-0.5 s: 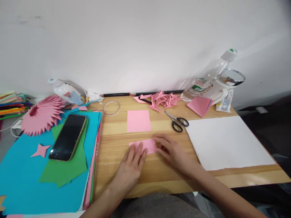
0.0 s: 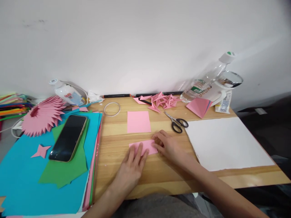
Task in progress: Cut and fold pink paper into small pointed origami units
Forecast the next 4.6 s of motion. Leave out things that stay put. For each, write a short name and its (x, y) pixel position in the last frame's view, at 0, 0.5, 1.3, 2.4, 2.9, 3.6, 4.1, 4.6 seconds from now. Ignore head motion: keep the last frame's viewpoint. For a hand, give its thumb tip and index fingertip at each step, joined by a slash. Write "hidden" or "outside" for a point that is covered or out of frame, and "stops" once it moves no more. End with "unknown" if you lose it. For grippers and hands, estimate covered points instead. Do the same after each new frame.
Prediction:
left hand: (139, 163)/(147, 150) (140, 163)/(147, 150) (147, 181)/(142, 153) (129, 170)/(133, 159) (80, 135)/(61, 124) (59, 153)/(59, 166) (64, 152)/(65, 163) (72, 155)/(70, 169)
right hand: (155, 144)/(154, 143) (155, 143)/(153, 143) (145, 153)/(144, 154) (161, 151)/(160, 154) (157, 145)/(155, 146) (151, 147)/(146, 141) (152, 148)/(148, 146) (152, 149)/(151, 149)

